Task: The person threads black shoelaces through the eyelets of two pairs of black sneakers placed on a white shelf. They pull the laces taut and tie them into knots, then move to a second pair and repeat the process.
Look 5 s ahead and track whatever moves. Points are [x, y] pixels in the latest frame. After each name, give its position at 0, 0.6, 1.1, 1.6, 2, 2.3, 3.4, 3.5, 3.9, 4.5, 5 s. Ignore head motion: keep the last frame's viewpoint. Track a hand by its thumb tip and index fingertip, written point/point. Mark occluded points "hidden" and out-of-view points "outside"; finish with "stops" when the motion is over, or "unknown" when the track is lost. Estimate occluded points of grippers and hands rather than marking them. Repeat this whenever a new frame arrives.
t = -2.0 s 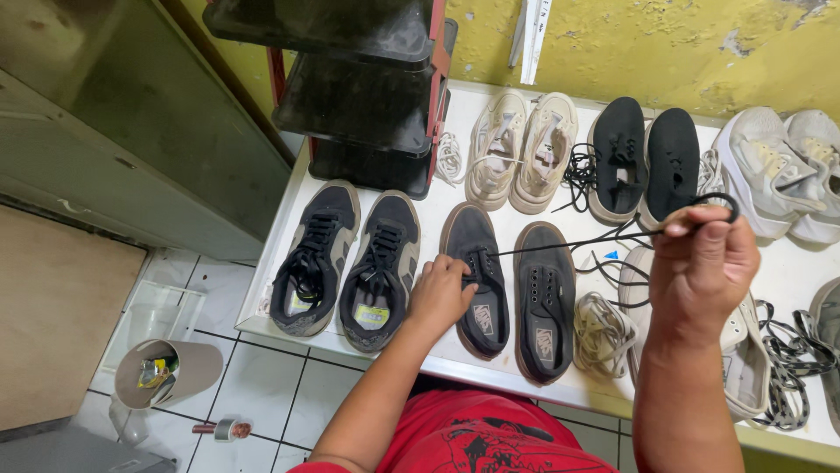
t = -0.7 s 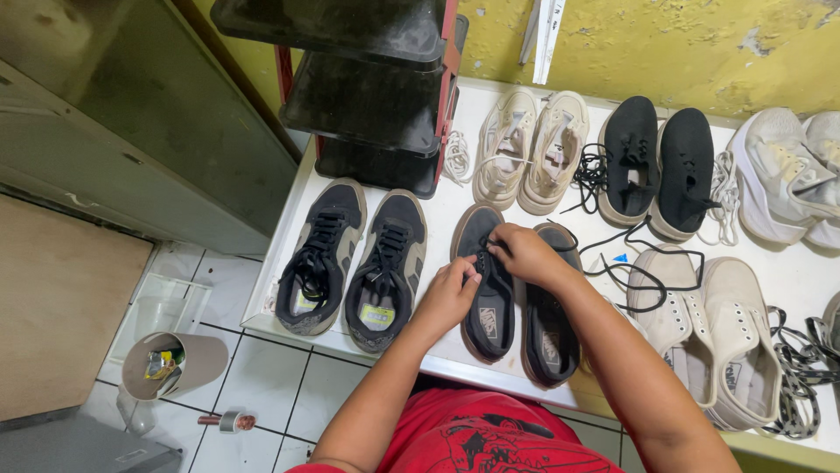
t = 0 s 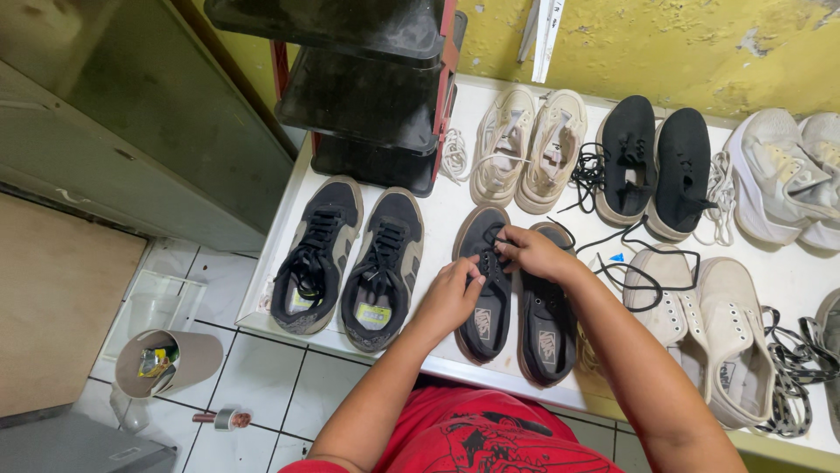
black shoelace: [491, 247] [500, 241] [502, 240] [490, 249] [514, 254] [502, 259] [501, 257] stops
left hand: [482, 280]/[473, 274] [475, 278]/[469, 275] [476, 278]/[471, 280] [475, 276]/[468, 276] [475, 279]/[471, 268] [489, 296]/[481, 248] [487, 257]/[485, 251] [487, 255]/[483, 249] [484, 273]/[478, 256] [485, 285]/[478, 279] [482, 284]/[477, 277]
right hand: [494, 245]/[494, 247] [506, 251]/[506, 243] [511, 244]/[510, 235] [496, 251]/[491, 244] [554, 230]/[549, 221] [519, 278]/[522, 237] [514, 293]/[511, 255] [514, 292]/[512, 254] [504, 285]/[511, 254] [514, 265]/[518, 261] [514, 261]/[513, 254]

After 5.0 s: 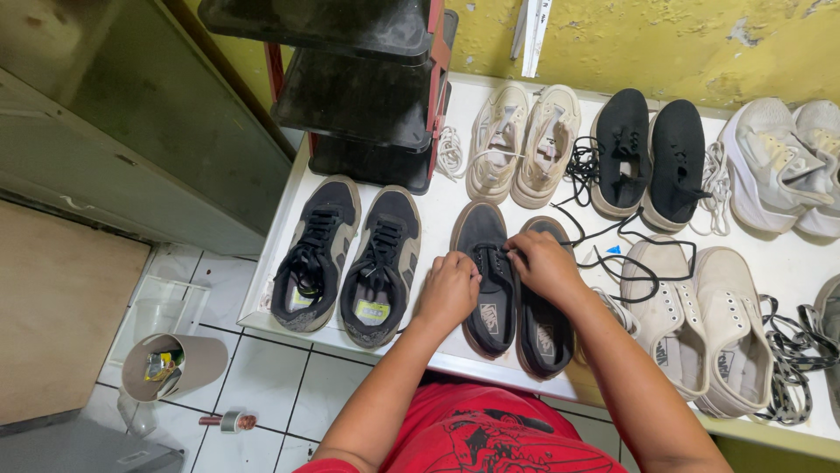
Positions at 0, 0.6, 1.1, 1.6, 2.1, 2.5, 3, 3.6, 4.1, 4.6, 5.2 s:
black shoelace: [491, 251] [488, 248] [491, 254] [496, 260] [508, 260] [532, 244] [518, 200] [509, 246] [523, 246] [518, 249] [526, 245]
left hand: [477, 279]/[472, 272] [470, 276]/[467, 269] [465, 274]/[461, 271] [486, 295]/[476, 259] [454, 237]/[459, 223] [527, 243]/[538, 221] [435, 189]/[451, 183] [473, 258]/[476, 232] [493, 249]/[491, 247] [496, 253]/[494, 244] [476, 255]/[487, 226]
right hand: [509, 256]/[508, 249] [502, 252]/[498, 240] [512, 265]/[510, 257] [521, 271]/[519, 265] [584, 236]/[571, 229] [594, 269]/[574, 256] [660, 240]/[645, 225] [532, 245]/[526, 244] [547, 234]/[531, 244] [541, 233]/[529, 245] [549, 245]/[540, 225]

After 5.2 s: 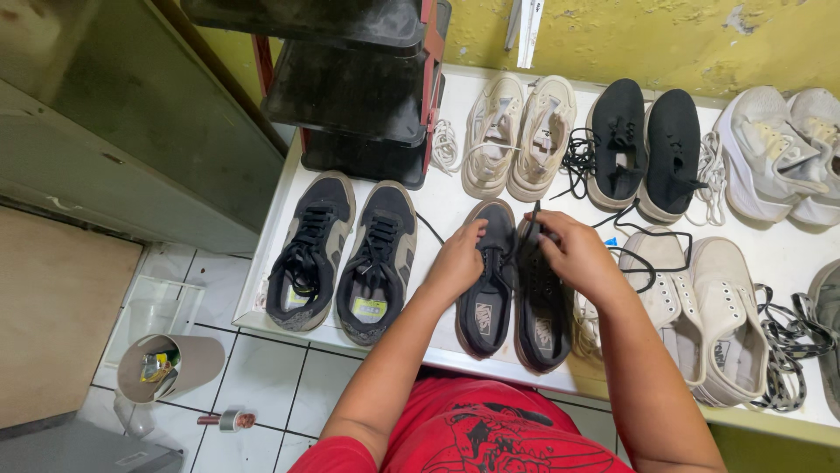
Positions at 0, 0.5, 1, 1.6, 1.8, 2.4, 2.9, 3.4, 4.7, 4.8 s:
black shoelace: [521, 239] [518, 218] [460, 221] [446, 236] [443, 237] [443, 235] [445, 232] stops
left hand: [472, 251]/[482, 221] [528, 247]/[538, 243] [495, 201]/[504, 194] [476, 245]/[476, 233] [471, 254]/[468, 242] [468, 251]/[463, 239] [473, 250]/[469, 236] [488, 261]/[476, 239] [475, 260]/[472, 235] [476, 258]/[472, 233]
right hand: [544, 239]/[534, 219] [558, 235]/[546, 212] [520, 254]/[525, 245] [496, 301]/[488, 276] [494, 294]/[486, 275] [496, 288]/[488, 271] [496, 281]/[490, 266] [493, 269]/[492, 257] [487, 256]/[490, 249] [487, 255]/[491, 249]

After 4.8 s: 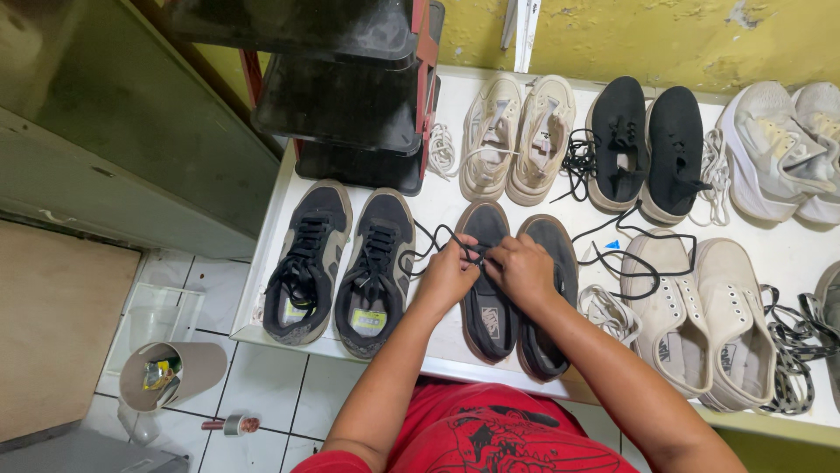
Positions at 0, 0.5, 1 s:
black shoelace: [444, 236] [447, 238] [567, 279]
left hand: [476, 270]/[472, 243] [481, 271]/[476, 244] [473, 244]/[470, 240]
right hand: [487, 267]/[491, 260] [526, 287]/[531, 281] [799, 315]/[782, 321]

